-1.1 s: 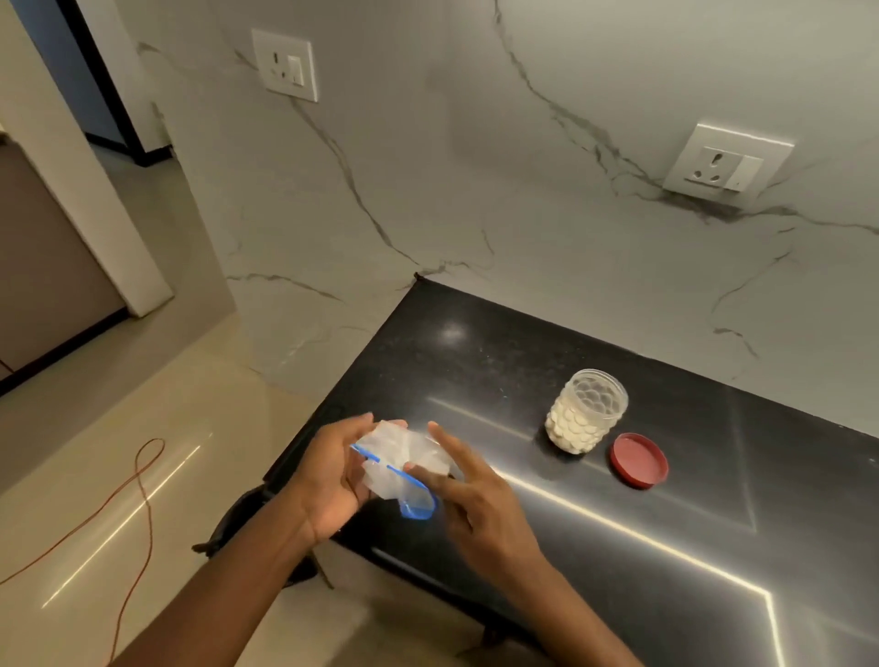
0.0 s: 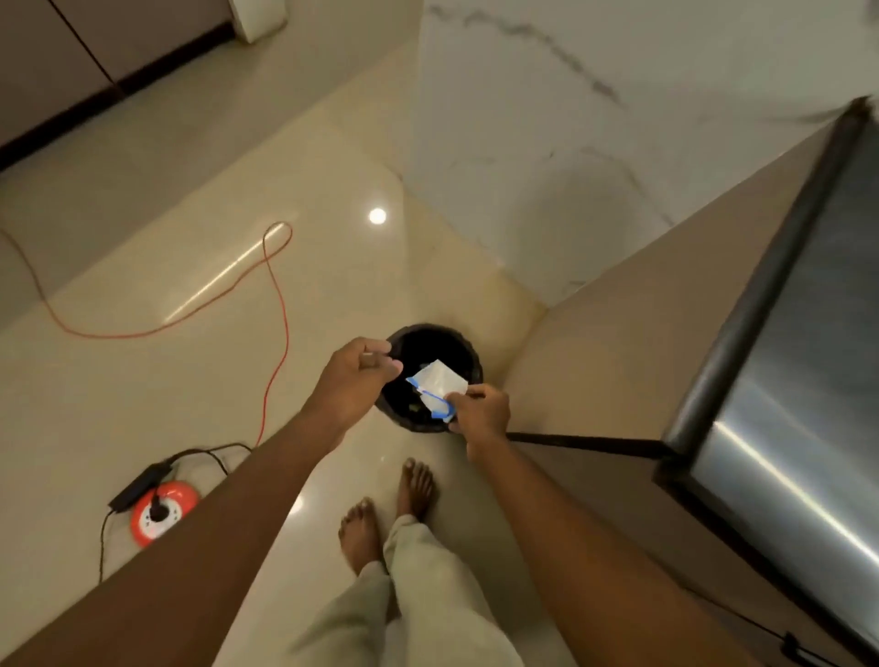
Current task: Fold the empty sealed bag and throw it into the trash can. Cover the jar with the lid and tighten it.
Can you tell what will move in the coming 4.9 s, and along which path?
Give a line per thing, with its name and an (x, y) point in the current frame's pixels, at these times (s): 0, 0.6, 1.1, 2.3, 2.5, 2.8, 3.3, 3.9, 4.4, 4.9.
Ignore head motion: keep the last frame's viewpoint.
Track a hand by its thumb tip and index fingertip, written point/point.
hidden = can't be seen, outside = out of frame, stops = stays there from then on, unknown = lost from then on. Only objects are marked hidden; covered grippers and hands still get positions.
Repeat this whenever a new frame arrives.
clear plastic bag with blue zip seal: (437, 388) (416, 393) (421, 397) (421, 397) hidden hidden hidden hidden hidden hidden
left hand: (397, 365)/(393, 353) (383, 378)/(381, 373) (407, 393)/(415, 384) outside outside outside outside outside outside outside
right hand: (449, 399)/(459, 400) (425, 380)/(433, 382) (457, 373)/(449, 373) outside outside outside outside outside outside outside

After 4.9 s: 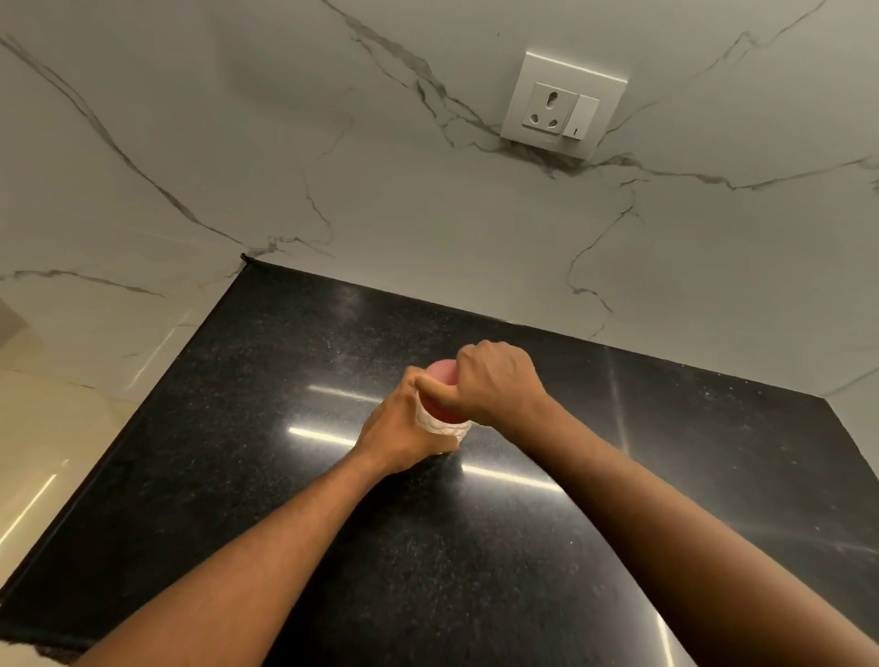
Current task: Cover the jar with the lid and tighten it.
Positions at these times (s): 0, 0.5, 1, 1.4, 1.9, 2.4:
red jar lid: (444, 385) (444, 385) (443, 385) (444, 394) (443, 388) (450, 351)
clear textured jar with white contents: (441, 417) (441, 418) (440, 419) (438, 419) (437, 419) (438, 383)
left hand: (470, 439)/(437, 375) (470, 441)/(436, 382) (469, 441)/(436, 377) (466, 443)/(434, 373) (461, 448)/(440, 378) (442, 402)/(430, 341)
right hand: (415, 374)/(472, 386) (417, 400)/(462, 368) (421, 390)/(452, 373) (452, 421)/(416, 364) (423, 416)/(431, 340) (426, 394)/(461, 347)

